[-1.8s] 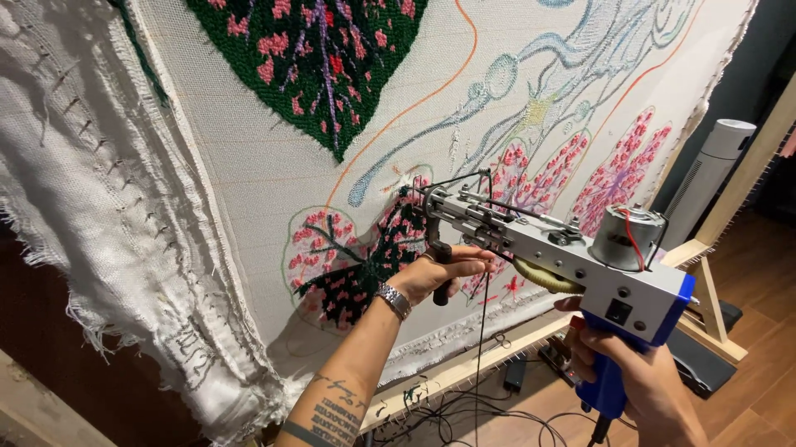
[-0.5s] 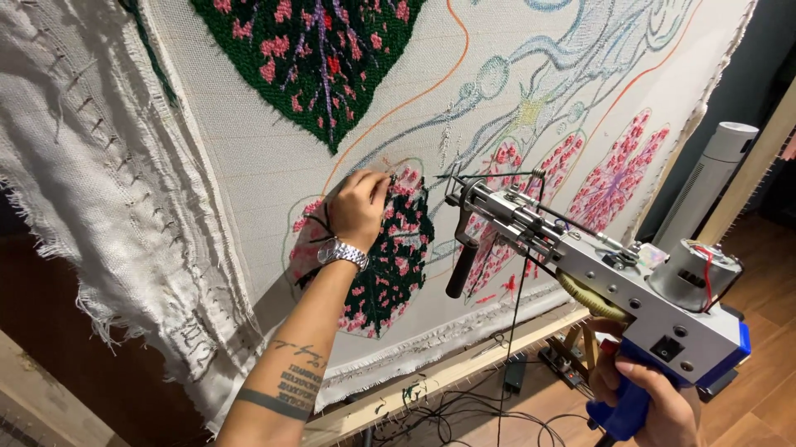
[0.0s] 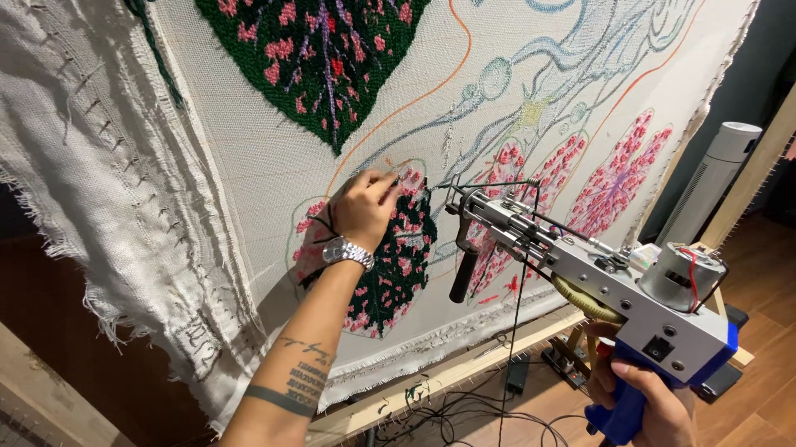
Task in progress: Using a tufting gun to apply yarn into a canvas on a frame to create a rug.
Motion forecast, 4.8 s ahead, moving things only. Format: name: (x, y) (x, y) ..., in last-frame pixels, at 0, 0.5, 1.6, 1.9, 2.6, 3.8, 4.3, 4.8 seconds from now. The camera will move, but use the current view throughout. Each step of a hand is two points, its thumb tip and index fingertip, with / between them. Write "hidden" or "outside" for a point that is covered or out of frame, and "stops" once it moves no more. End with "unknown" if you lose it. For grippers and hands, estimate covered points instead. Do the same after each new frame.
silver and blue tufting gun: (609, 292) (608, 299) (598, 305) (595, 305) (599, 310) (595, 282) (571, 274) (551, 261)
left hand: (397, 187)/(393, 177) (392, 188)/(386, 174) (388, 188)/(381, 184) (384, 201)/(385, 190) (399, 218)/(389, 183) (471, 284)/(480, 266) (481, 277)/(485, 284) (472, 270)/(470, 278)
right hand: (621, 367)/(594, 337) (616, 372)/(590, 345) (611, 378)/(596, 347) (608, 379)/(588, 347) (614, 385)/(594, 353) (619, 353)/(594, 328) (593, 339)/(569, 319) (565, 322)/(542, 300)

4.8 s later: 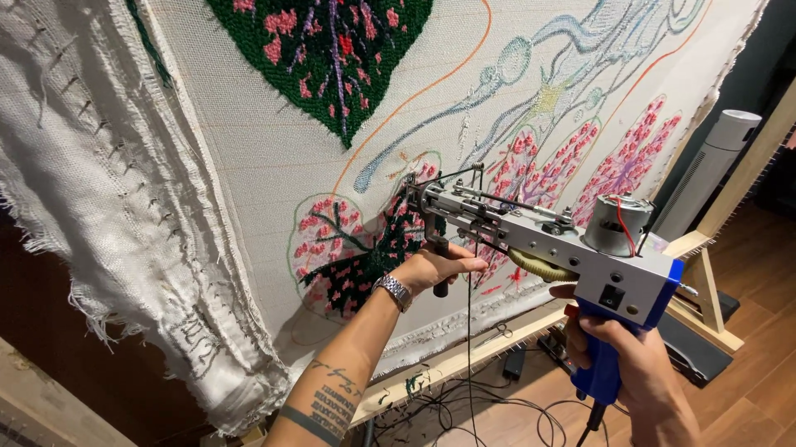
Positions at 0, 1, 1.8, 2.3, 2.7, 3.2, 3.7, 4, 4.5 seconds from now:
silver and blue tufting gun: (570, 256) (510, 248) (510, 244) (526, 242) (577, 260) (588, 259) (583, 230) (569, 247) (557, 249)
left hand: (483, 264)/(480, 272) (443, 232)/(443, 235) (439, 225)/(432, 224) (453, 224)/(456, 220) (478, 247)/(488, 240) (485, 259)/(494, 255) (459, 250)/(474, 245) (452, 240)/(459, 246) (448, 235)/(446, 244)
right hand: (588, 323)/(561, 297) (511, 310)/(500, 296) (506, 303)/(498, 297) (527, 302)/(517, 289) (594, 335)/(574, 318) (610, 337)/(589, 315) (602, 304)/(585, 300) (576, 316)/(565, 320) (586, 282)/(538, 286)

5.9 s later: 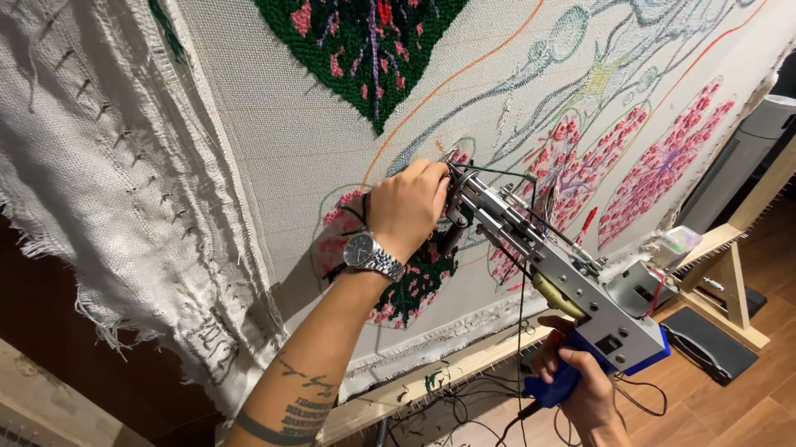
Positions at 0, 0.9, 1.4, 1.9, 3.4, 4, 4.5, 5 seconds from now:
silver and blue tufting gun: (572, 293) (582, 299) (616, 331) (625, 345) (625, 357) (630, 360) (629, 358) (670, 396)
left hand: (447, 180)/(443, 174) (419, 177)/(421, 162) (431, 168)/(426, 160) (433, 180)/(424, 164) (442, 189)/(433, 165) (432, 202)/(402, 138) (511, 339)/(492, 295) (537, 359)/(536, 359)
right hand: (565, 351)/(542, 326) (576, 368)/(551, 336) (614, 398)/(585, 355) (621, 414)/(591, 371) (625, 436)/(595, 385) (630, 443)/(601, 397) (630, 444)/(606, 412) outside/(660, 436)

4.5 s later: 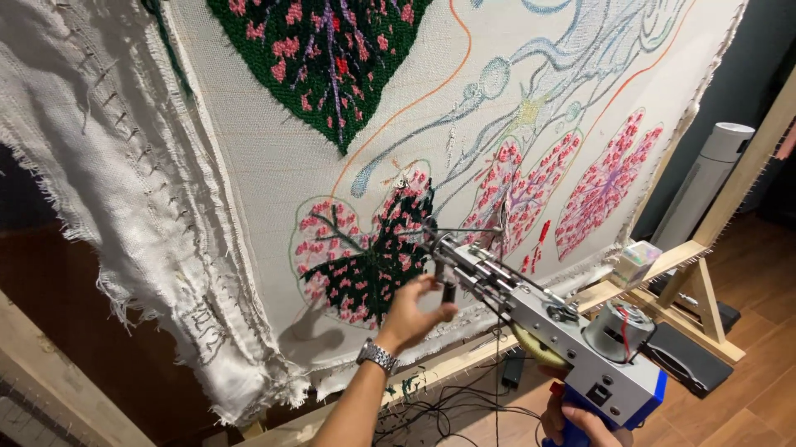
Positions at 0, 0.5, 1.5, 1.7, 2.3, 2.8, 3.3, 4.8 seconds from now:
silver and blue tufting gun: (567, 335) (581, 350) (610, 360) (588, 338) (545, 259) (511, 240) (487, 238) (489, 237)
left hand: (455, 311)/(446, 282) (475, 325)/(478, 329) (493, 338)/(498, 344) (475, 310)/(483, 318) (447, 249)/(438, 259) (425, 230)/(418, 249) (413, 216)/(404, 242) (416, 211)/(417, 223)
right hand: (568, 408)/(551, 386) (602, 421)/(582, 390) (636, 441)/(594, 403) (610, 412)/(586, 380) (552, 317)/(536, 299) (515, 291)/(500, 277) (487, 287)/(480, 283) (496, 262)/(486, 273)

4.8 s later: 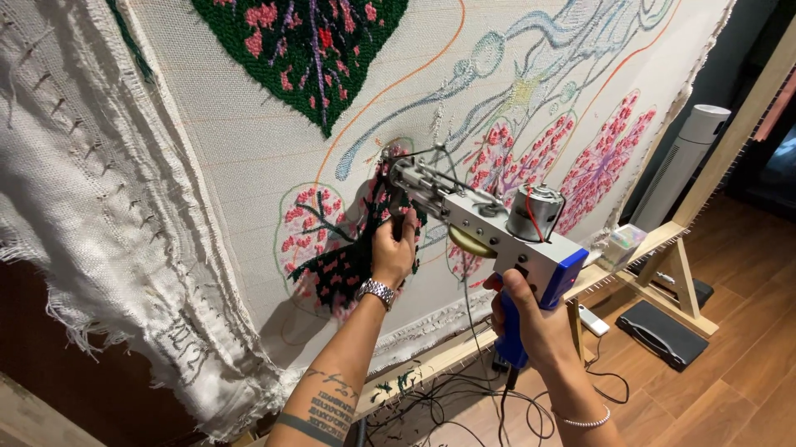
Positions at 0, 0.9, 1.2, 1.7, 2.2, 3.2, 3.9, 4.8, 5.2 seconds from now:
silver and blue tufting gun: (498, 241) (516, 233) (513, 234) (519, 228) (529, 227) (640, 260) (645, 278) (637, 290) (625, 292)
left hand: (414, 211)/(413, 223) (422, 214)/(421, 229) (421, 211)/(418, 225) (423, 207)/(422, 223) (426, 206)/(423, 220) (472, 244)/(454, 222) (404, 200)/(394, 169) (403, 164)/(393, 156) (392, 156)/(386, 154)
right hand: (512, 273)/(497, 282) (544, 277)/(510, 279) (536, 273)/(508, 281) (548, 269)/(510, 274) (558, 272)/(524, 276) (731, 329)/(634, 298) (737, 350)/(641, 318) (720, 357)/(641, 321) (709, 352)/(625, 313)

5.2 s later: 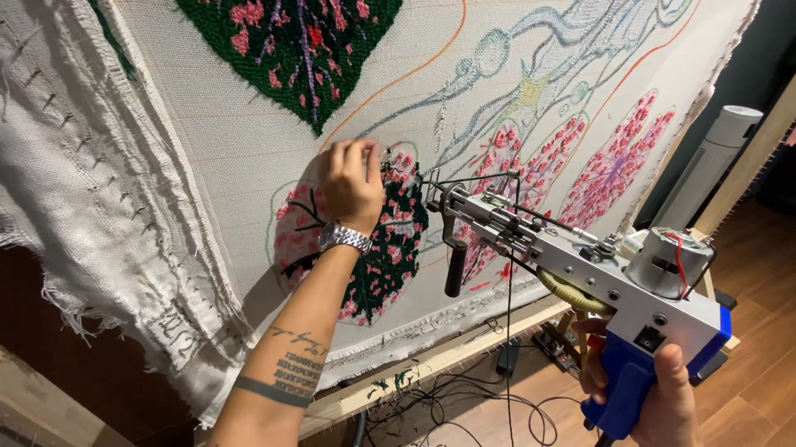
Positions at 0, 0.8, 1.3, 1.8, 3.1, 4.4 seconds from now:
silver and blue tufting gun: (602, 288) (597, 289) (591, 293) (584, 281) (540, 243) (566, 242)
left hand: (378, 149)/(373, 147) (374, 159)/(369, 157) (374, 166)/(370, 162) (459, 253)/(464, 249) (458, 241)/(463, 244) (472, 237)/(477, 242)
right hand: (676, 349)/(603, 310) (668, 352)/(604, 311) (658, 351)/(602, 313) (657, 339)/(578, 326) (585, 284)/(531, 283) (618, 286)/(563, 284)

